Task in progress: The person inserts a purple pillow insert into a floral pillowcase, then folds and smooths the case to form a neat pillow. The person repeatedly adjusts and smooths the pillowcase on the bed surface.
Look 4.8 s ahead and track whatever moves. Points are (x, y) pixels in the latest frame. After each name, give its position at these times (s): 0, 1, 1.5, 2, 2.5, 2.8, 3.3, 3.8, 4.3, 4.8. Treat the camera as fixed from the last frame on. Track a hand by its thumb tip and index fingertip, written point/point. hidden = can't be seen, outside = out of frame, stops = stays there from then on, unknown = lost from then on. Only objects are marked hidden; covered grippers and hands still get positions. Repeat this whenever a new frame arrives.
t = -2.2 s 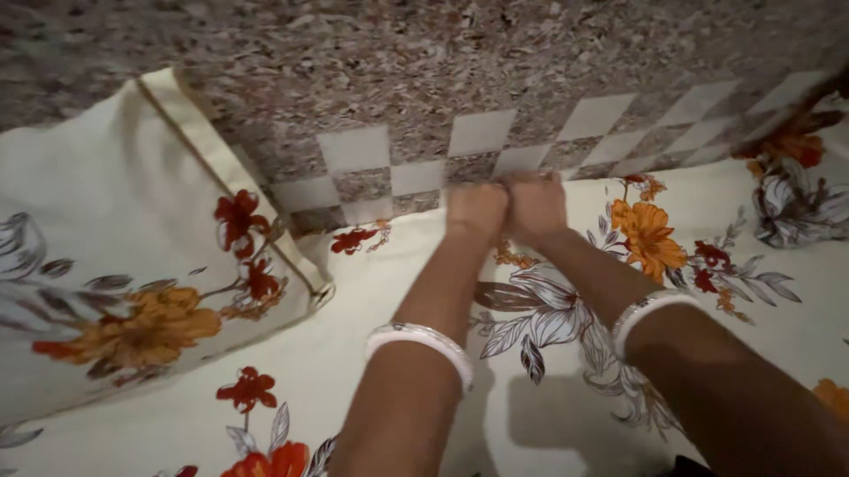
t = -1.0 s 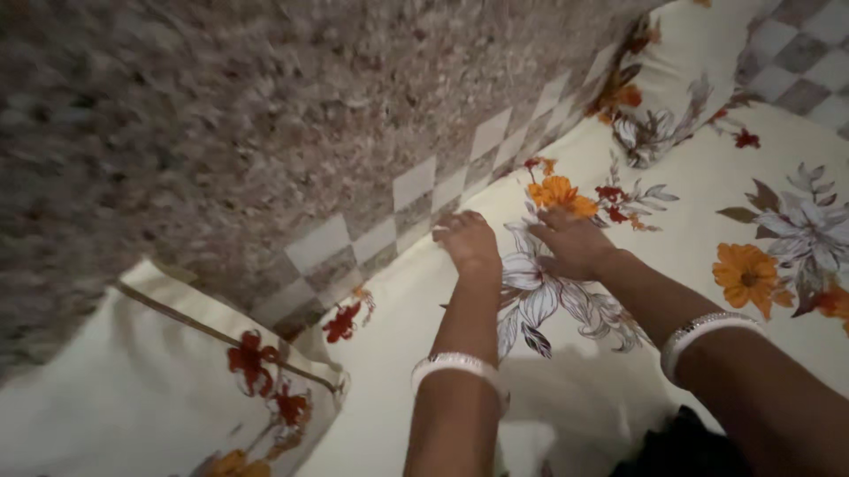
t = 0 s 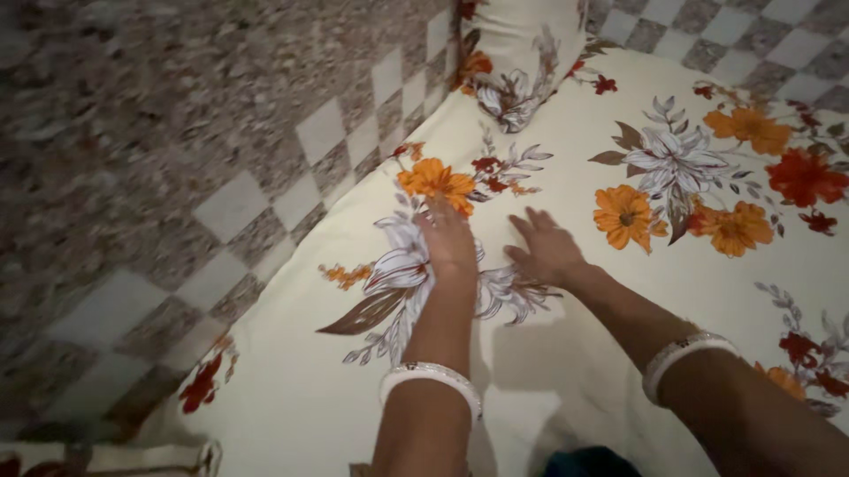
left hand: (461, 234)/(450, 205) (593, 256)/(572, 214) (708, 309)/(683, 281) (749, 308)/(742, 284) (846, 351)/(833, 304) (814, 365)/(825, 322) (669, 362)/(660, 332) (609, 360)/(593, 343) (599, 377)/(588, 355) (459, 378)/(455, 331)
right hand: (508, 251)/(514, 215) (623, 240)/(639, 214) (744, 285)/(757, 291) (791, 286)/(808, 276) outside outside (734, 350)/(736, 336) (621, 377)/(614, 369) (643, 376)/(645, 365) (517, 336)/(512, 318)

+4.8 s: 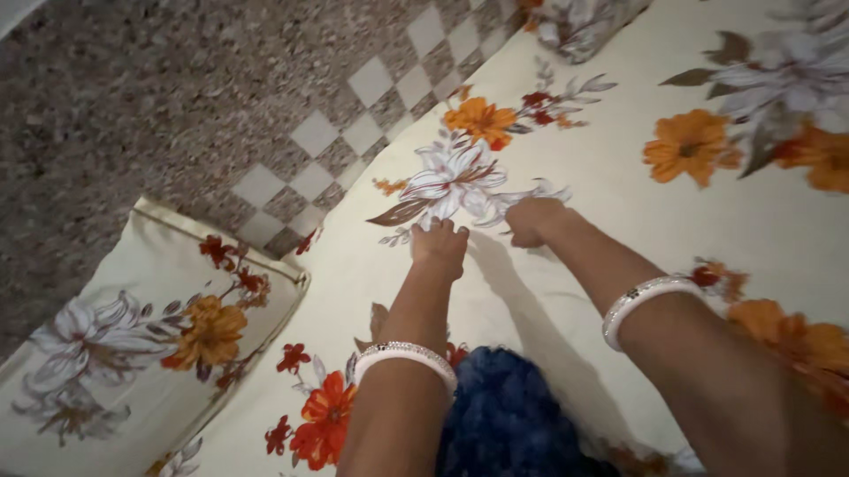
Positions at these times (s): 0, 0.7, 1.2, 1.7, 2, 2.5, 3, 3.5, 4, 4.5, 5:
left hand: (453, 264)/(461, 232) (398, 231)/(382, 206) (377, 253)/(361, 210) (392, 294)/(382, 241) (426, 300)/(427, 247) (629, 335)/(637, 287) (752, 474)/(759, 440) outside outside outside (528, 379)/(530, 345)
right hand: (517, 244)/(522, 232) (426, 235)/(413, 204) (391, 268)/(392, 212) (423, 297)/(415, 241) (491, 308)/(501, 254) (614, 365)/(644, 320) outside outside outside outside (546, 388)/(562, 349)

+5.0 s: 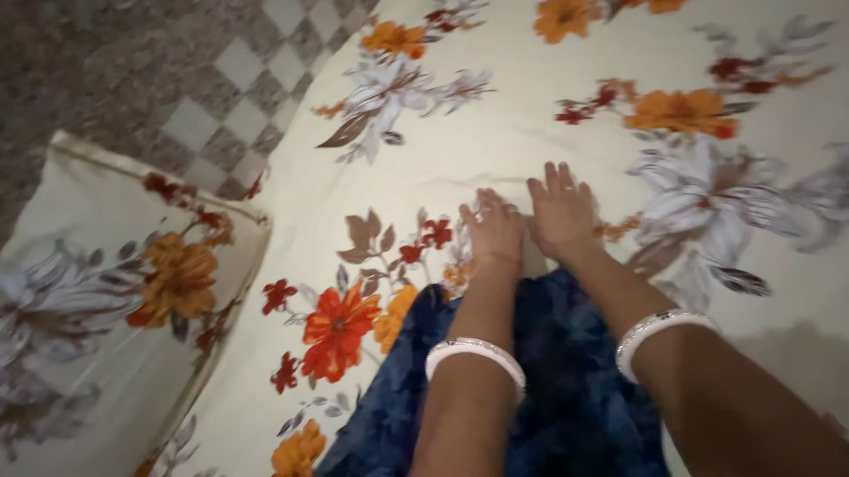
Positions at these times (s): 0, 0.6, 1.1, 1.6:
left hand: (513, 225)/(505, 197) (384, 272)/(364, 224) (352, 316)/(320, 268) (316, 324)/(315, 299)
right hand: (532, 218)/(534, 179) (385, 242)/(387, 207) (334, 281)/(325, 253) (359, 291)/(333, 254)

